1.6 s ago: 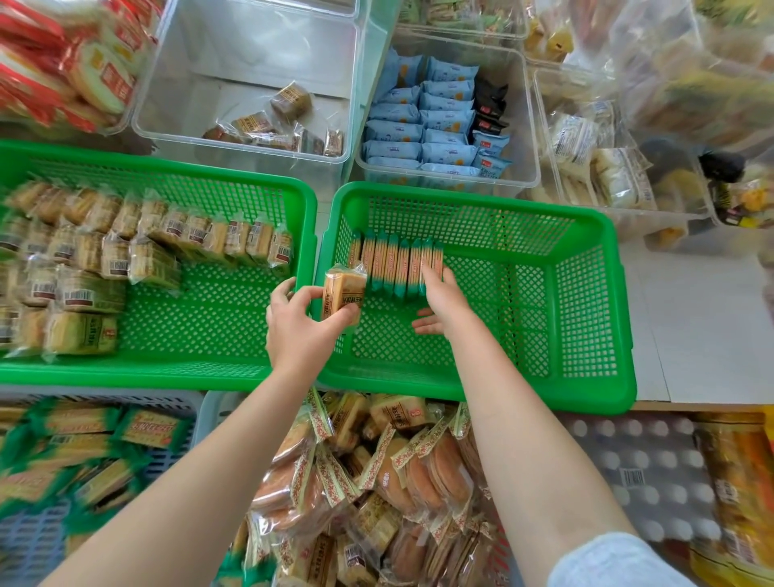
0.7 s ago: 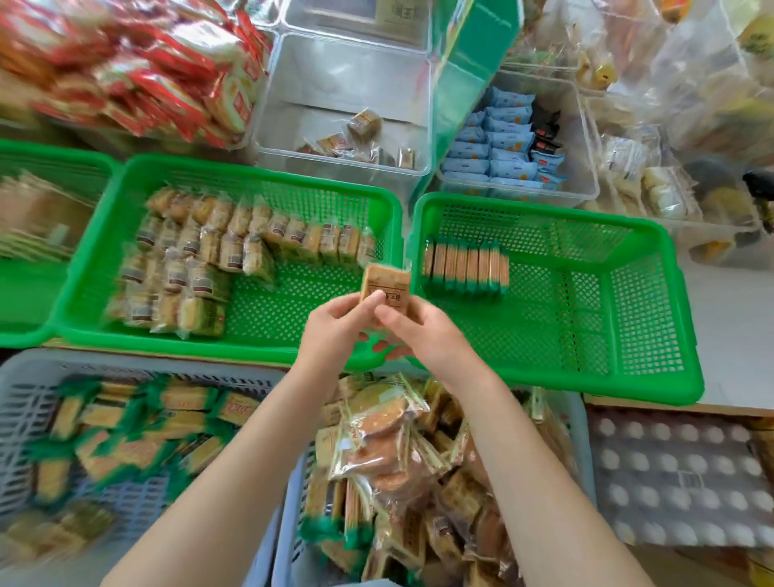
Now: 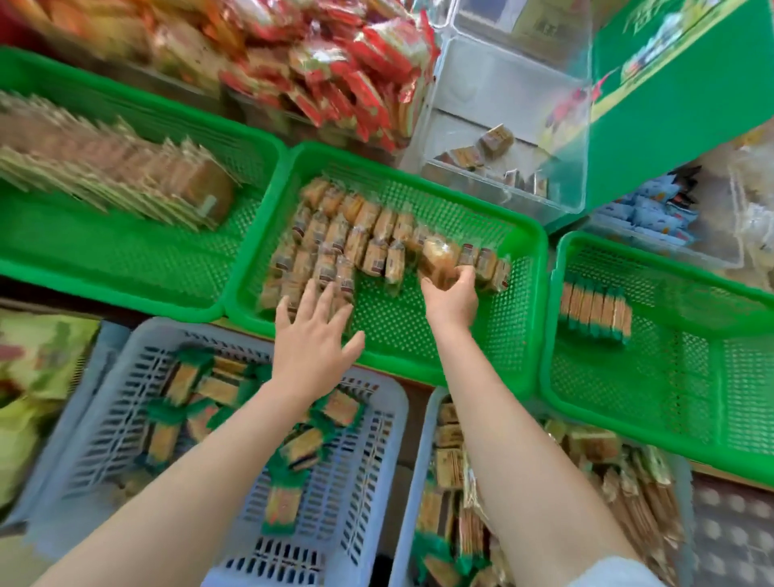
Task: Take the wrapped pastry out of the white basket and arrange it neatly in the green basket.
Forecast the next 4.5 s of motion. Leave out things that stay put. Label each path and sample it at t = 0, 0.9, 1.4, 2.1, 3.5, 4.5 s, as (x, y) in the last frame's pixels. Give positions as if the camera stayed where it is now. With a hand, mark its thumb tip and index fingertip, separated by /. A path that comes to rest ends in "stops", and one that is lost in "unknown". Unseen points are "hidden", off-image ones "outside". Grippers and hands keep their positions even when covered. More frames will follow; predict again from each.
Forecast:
small clear-wrapped cake: (439, 259) (410, 267) stops
stack of wrapped round pastries: hidden hidden (505, 459) (526, 487) (504, 483) (94, 218)
left hand: (364, 327)/(350, 297) (359, 328)/(350, 297) (472, 464)/(474, 453) (514, 514)/(514, 441) (553, 487)/(539, 485) outside
right hand: (425, 277)/(446, 280) (433, 310)/(435, 300) (507, 509)/(559, 482) (575, 515)/(590, 533) (594, 465)/(586, 461) (11, 178)/(100, 201)

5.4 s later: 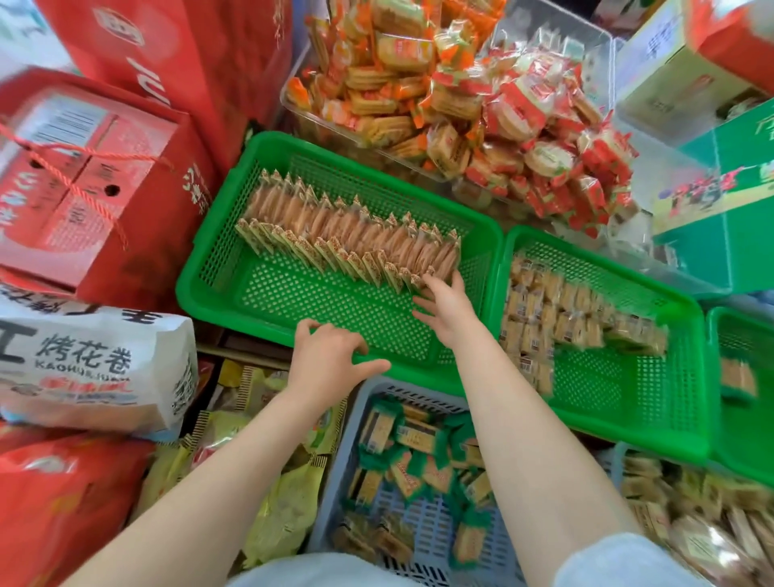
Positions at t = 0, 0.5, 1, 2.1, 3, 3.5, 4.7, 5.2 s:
stack of wrapped round pastries: hidden hidden outside outside outside outside (436, 405) (309, 275)
left hand: (393, 357)/(364, 348) (511, 436)/(505, 438) (682, 575)/(638, 521) outside/(758, 577) outside/(759, 545) outside (432, 351)/(414, 321) (254, 301)/(239, 275)
right hand: (419, 276)/(453, 271) (579, 428)/(560, 436) (744, 577)/(767, 575) outside outside outside (435, 367)/(441, 356) (315, 275)/(330, 278)

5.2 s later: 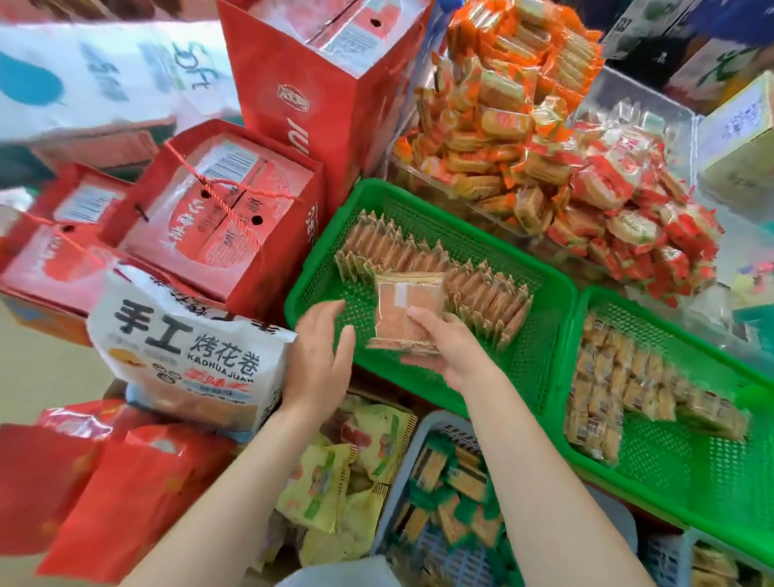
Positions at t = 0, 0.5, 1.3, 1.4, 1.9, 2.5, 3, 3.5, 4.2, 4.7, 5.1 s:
stack of wrapped round pastries: (408, 311) (368, 305) (374, 307) (379, 303) (349, 295) stops
left hand: (352, 326)/(338, 301) (334, 367)/(333, 331) (336, 369)/(332, 329) (336, 370)/(332, 330) (343, 369)/(333, 330) (357, 369)/(339, 333) outside/(628, 578) outside outside outside outside
right hand: (405, 310)/(412, 314) (364, 295)/(419, 311) (370, 292)/(408, 305) (379, 292)/(425, 306) (347, 283)/(389, 296) (395, 318)/(396, 318) outside outside outside outside outside

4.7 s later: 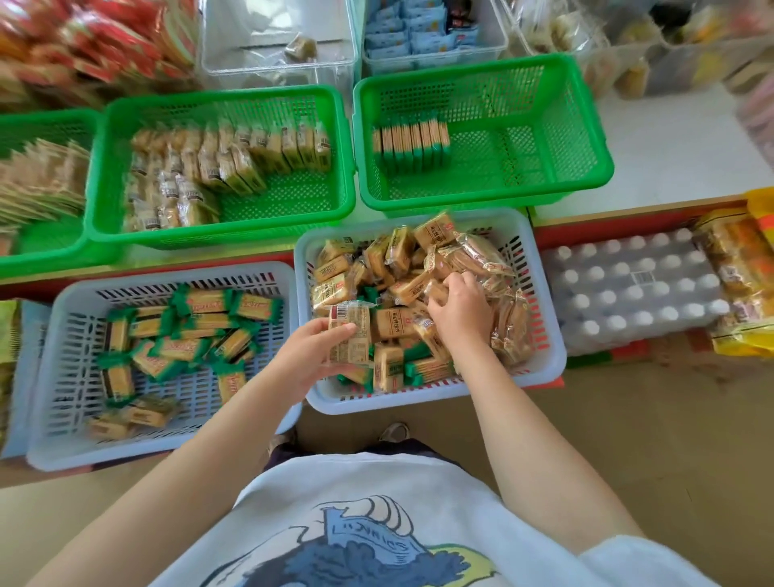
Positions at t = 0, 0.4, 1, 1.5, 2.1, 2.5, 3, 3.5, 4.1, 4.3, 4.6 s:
pair of small clear-wrapped cakes: (350, 334) (379, 282) (182, 238) (211, 166) (283, 171) (277, 161) (270, 162) stops
stack of wrapped round pastries: (474, 258) (474, 258) (474, 258) hidden hidden hidden hidden (458, 264) (456, 237) (436, 257) (425, 284)
left hand: (356, 327)/(355, 327) (345, 254)/(376, 279) (184, 222)/(197, 214) (146, 161)/(166, 170) (197, 212)/(197, 202) (198, 214)/(197, 201) (188, 207)/(186, 196) (306, 273)/(317, 277) (402, 275)/(401, 278) (449, 256)/(437, 254) (449, 276)/(423, 277)
right hand: (432, 296)/(446, 289) (409, 241)/(398, 266) (181, 204)/(205, 218) (207, 148)/(235, 163) (263, 171)/(304, 181) (258, 157)/(300, 165) (241, 161)/(267, 161) (408, 273)/(398, 268) (462, 238)/(465, 230) (461, 240)/(452, 242) (522, 274)/(527, 275)

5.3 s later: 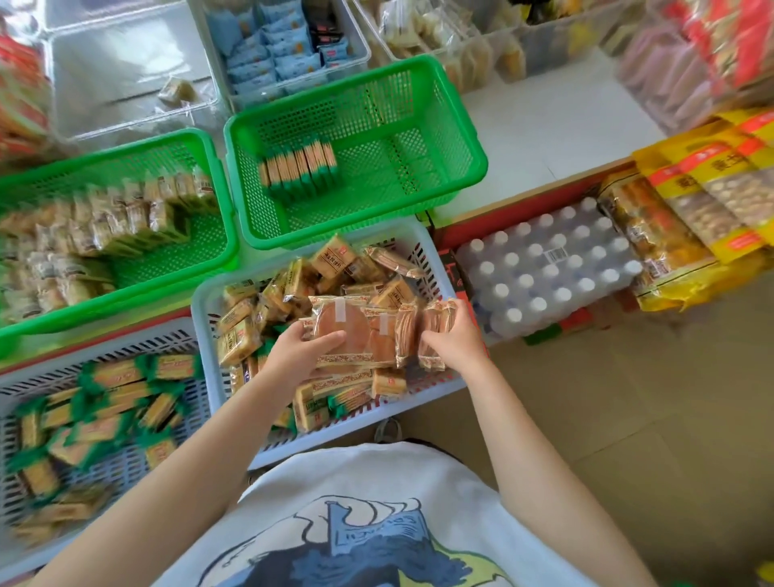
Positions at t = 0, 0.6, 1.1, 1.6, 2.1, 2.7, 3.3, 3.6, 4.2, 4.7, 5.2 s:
stack of wrapped round pastries: (341, 329) (285, 308) outside outside outside outside outside outside outside outside outside
left hand: (348, 333)/(332, 327) (227, 297)/(250, 320) outside outside outside outside outside outside outside outside outside
right hand: (425, 330)/(444, 300) (282, 303)/(297, 280) outside outside outside outside outside outside outside outside outside

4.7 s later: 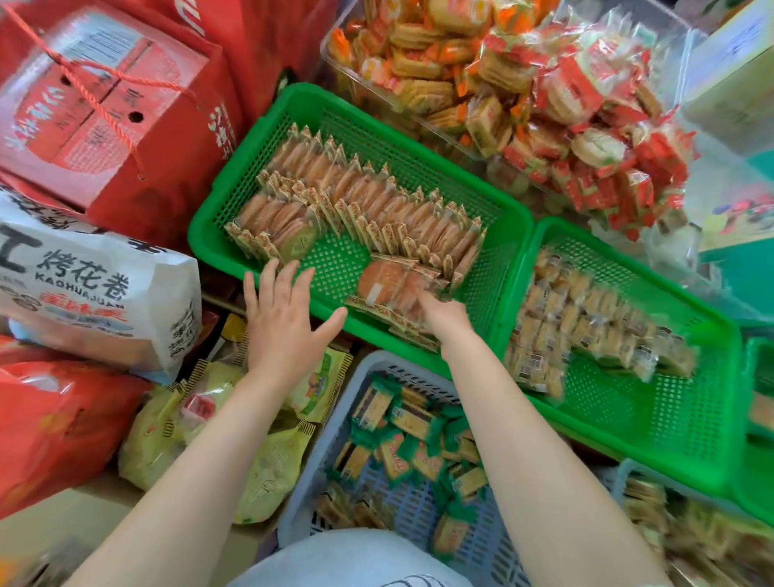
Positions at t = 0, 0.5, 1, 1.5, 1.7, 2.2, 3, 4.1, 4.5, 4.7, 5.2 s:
stack of wrapped round pastries: (398, 294) (383, 287) (334, 248) (337, 256) (337, 256) (337, 256) (337, 256) (337, 256) (337, 256) (337, 256) hidden
bunch of green-edged pastry packets: hidden hidden hidden hidden (457, 483) (410, 437) (354, 500) (480, 532) (681, 582) outside outside
left hand: (341, 302)/(303, 262) (344, 305)/(309, 270) (308, 301)/(274, 261) (327, 358)/(325, 337) (346, 441)/(344, 413) (330, 459)/(326, 412) (372, 497)/(363, 480) (474, 498)/(470, 492) (660, 549)/(636, 526) outside/(737, 563) outside
right hand: (418, 287)/(453, 308) (385, 268)/(430, 285) (331, 240)/(378, 244) (428, 361)/(424, 370) (449, 440)/(445, 441) (407, 452)/(426, 419) (425, 485)/(431, 450) (505, 534)/(479, 503) outside/(709, 583) outside outside

